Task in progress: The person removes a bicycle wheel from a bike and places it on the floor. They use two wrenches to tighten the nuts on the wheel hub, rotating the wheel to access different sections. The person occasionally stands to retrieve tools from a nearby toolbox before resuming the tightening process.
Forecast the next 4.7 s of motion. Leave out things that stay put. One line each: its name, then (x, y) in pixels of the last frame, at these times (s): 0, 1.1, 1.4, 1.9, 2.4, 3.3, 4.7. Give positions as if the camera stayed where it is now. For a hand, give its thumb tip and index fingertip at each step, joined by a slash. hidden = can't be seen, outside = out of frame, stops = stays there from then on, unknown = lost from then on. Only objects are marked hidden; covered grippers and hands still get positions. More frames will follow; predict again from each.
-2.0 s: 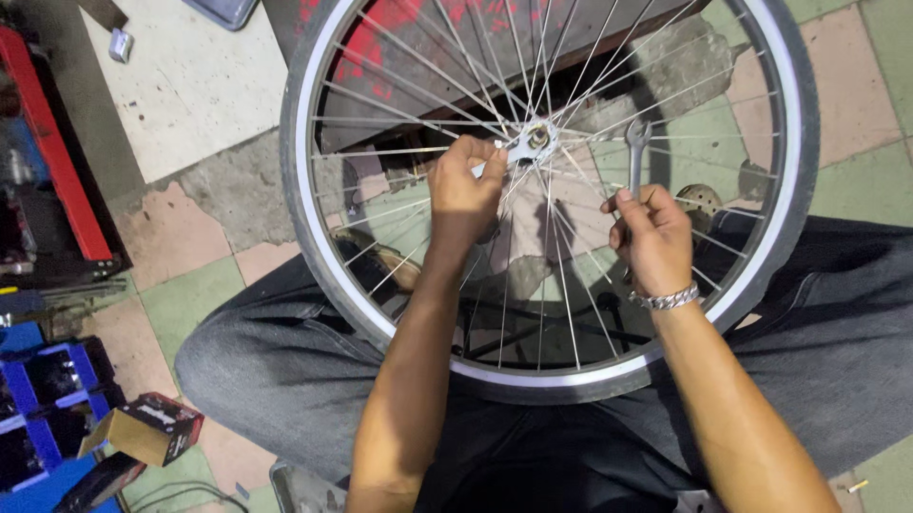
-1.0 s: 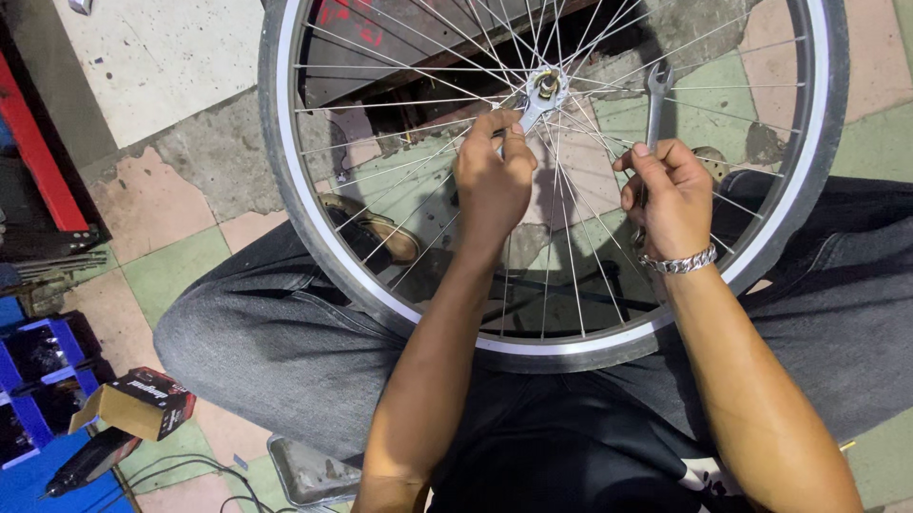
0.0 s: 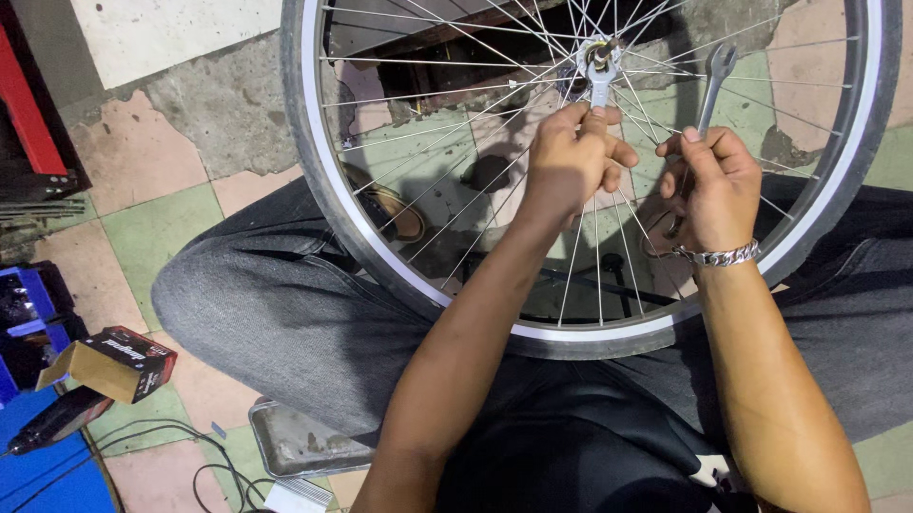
short silver open-end wrench: (599, 100) (587, 100) (588, 98) (596, 98) (599, 94) (596, 86) (587, 80)
left hand: (598, 109)/(618, 116) (582, 104)/(602, 112) (583, 103)/(601, 112) (595, 105)/(610, 110) (596, 102)/(614, 108) (593, 88)/(609, 100) (586, 83)/(601, 97)

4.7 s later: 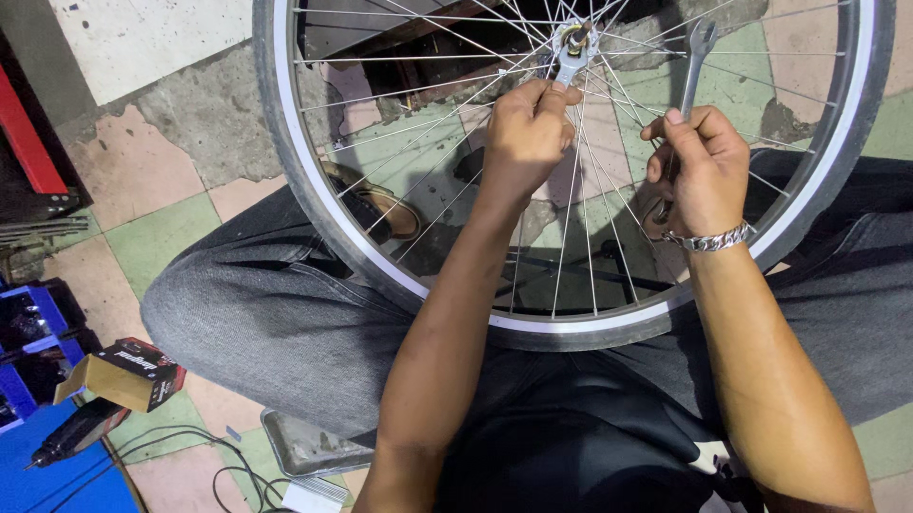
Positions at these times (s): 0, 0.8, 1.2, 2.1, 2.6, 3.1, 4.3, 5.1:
short silver open-end wrench: (561, 81) (548, 90) (556, 72) outside outside outside outside outside
long silver combination wrench: (682, 125) (667, 133) (648, 138) (610, 93) (616, 77) (606, 165) (588, 131) (585, 132)
left hand: (559, 84)/(577, 97) (543, 91)/(557, 110) (534, 99)/(536, 119) (478, 99)/(474, 91) (488, 90)/(473, 76) (504, 49)/(492, 43) stops
right hand: (675, 113)/(674, 136) (658, 119)/(662, 141) (636, 124)/(629, 142) (601, 96)/(586, 108) (617, 72)/(602, 95) (610, 143)/(587, 164) (584, 109)/(564, 128) (585, 111)/(561, 128)

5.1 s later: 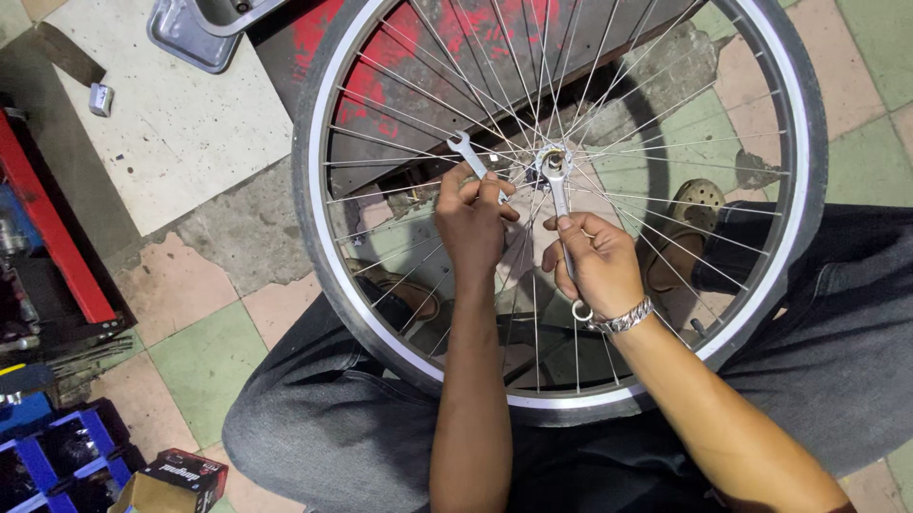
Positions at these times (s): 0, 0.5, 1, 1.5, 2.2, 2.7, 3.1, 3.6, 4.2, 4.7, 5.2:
short silver open-end wrench: (476, 165) (449, 155) outside (146, 20) (146, 20) (146, 20) (146, 20) hidden hidden hidden hidden
long silver combination wrench: (568, 237) (557, 253) (514, 272) (406, 218) outside outside outside outside (328, 172) (843, 55) outside
left hand: (493, 173)/(482, 163) (477, 168)/(470, 161) outside/(252, 6) (250, 109)/(266, 122) outside outside outside outside (221, 4)/(261, 65) outside/(701, 47) outside/(796, 51)
right hand: (565, 220)/(547, 232) (553, 238)/(538, 247) (509, 266)/(501, 262) (407, 231)/(403, 237) outside outside outside outside (273, 131)/(291, 158) (787, 31)/(725, 32) outside/(861, 1)

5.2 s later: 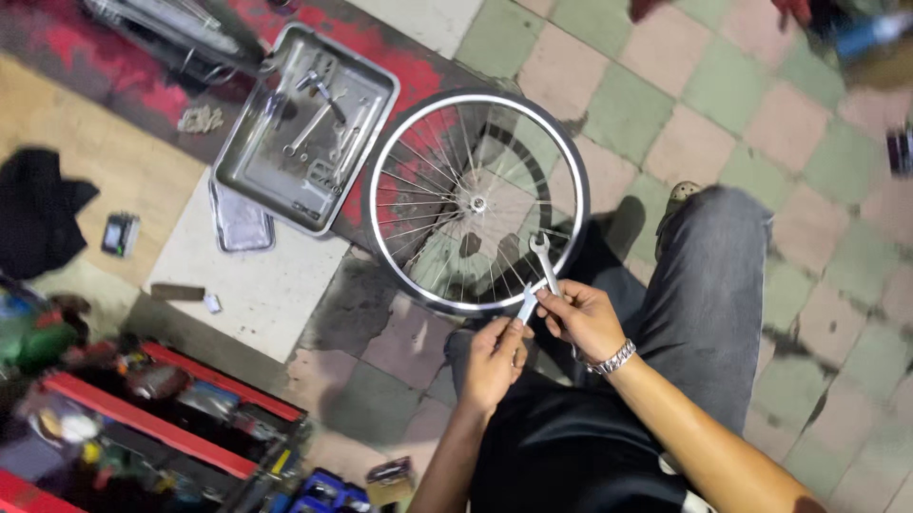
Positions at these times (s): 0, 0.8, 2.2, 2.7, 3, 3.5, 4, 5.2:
long silver combination wrench: (555, 291) (573, 259) (578, 262) (558, 275) (554, 276) (560, 263) (565, 269) (570, 300)
flat silver cone wrench: (521, 316) (592, 329) (594, 333) (589, 332) (595, 329) (597, 332) (603, 344) (603, 342)
left hand: (521, 320)/(531, 336) (515, 304)/(517, 307) (516, 292)/(526, 300) (518, 289)/(527, 296) (524, 287)/(532, 294) (527, 287)/(536, 294) (535, 294)/(525, 307) (533, 297)/(524, 308)
right hand: (540, 293)/(542, 308) (562, 258)/(557, 262) (573, 259)/(569, 270) (552, 273)/(559, 289) (548, 278)/(553, 291) (548, 266)/(553, 272) (553, 277)/(565, 268) (560, 291)/(568, 311)

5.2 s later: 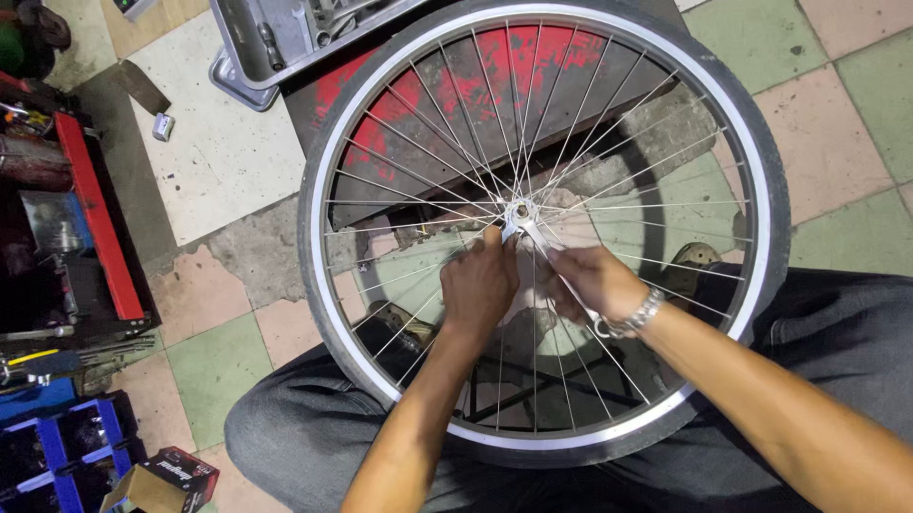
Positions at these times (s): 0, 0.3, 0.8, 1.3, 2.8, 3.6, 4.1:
long silver combination wrench: (562, 274) (548, 265) (539, 282) (522, 273) (533, 297) (533, 295) (541, 254)
flat silver cone wrench: (502, 239) (495, 238) (490, 242) (475, 238) (486, 226) (487, 221) (488, 181)
left hand: (512, 238)/(495, 248) (505, 234)/(487, 241) (503, 231)/(484, 247) (490, 236)/(471, 236) (445, 159)/(449, 192) (461, 148)/(456, 187) (461, 113)/(456, 151)
right hand: (555, 255)/(550, 287) (557, 268)/(562, 300) (549, 284)/(542, 314) (527, 273)/(523, 306) (535, 295)/(532, 329) (532, 298)/(534, 331) (538, 258)/(544, 289)

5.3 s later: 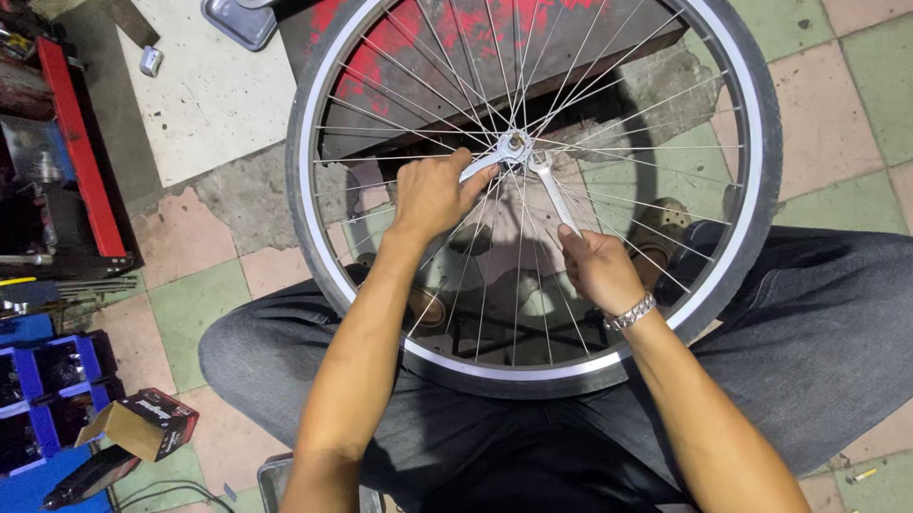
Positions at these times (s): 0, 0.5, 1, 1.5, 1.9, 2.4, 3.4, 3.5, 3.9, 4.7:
long silver combination wrench: (566, 221) (571, 218) (641, 179) (589, 168) (582, 173) (571, 179) (568, 176) (569, 177) (568, 177) (534, 202)
flat silver cone wrench: (478, 167) (501, 179) (514, 189) (503, 201) (509, 174) (509, 169) stops
left hand: (495, 170)/(462, 176) (513, 179)/(491, 187) (522, 197)/(505, 207) (501, 218)/(507, 242) (503, 187)/(519, 209) (507, 180)/(520, 196) stops
right hand: (565, 229)/(575, 264) (563, 227)/(567, 259) (617, 193)/(597, 203) (581, 182)/(564, 205) (574, 188)/(557, 210) (567, 193)/(544, 216) (574, 192)/(537, 204) (573, 193)/(537, 204) (573, 194)/(538, 201) (544, 217)/(523, 233)

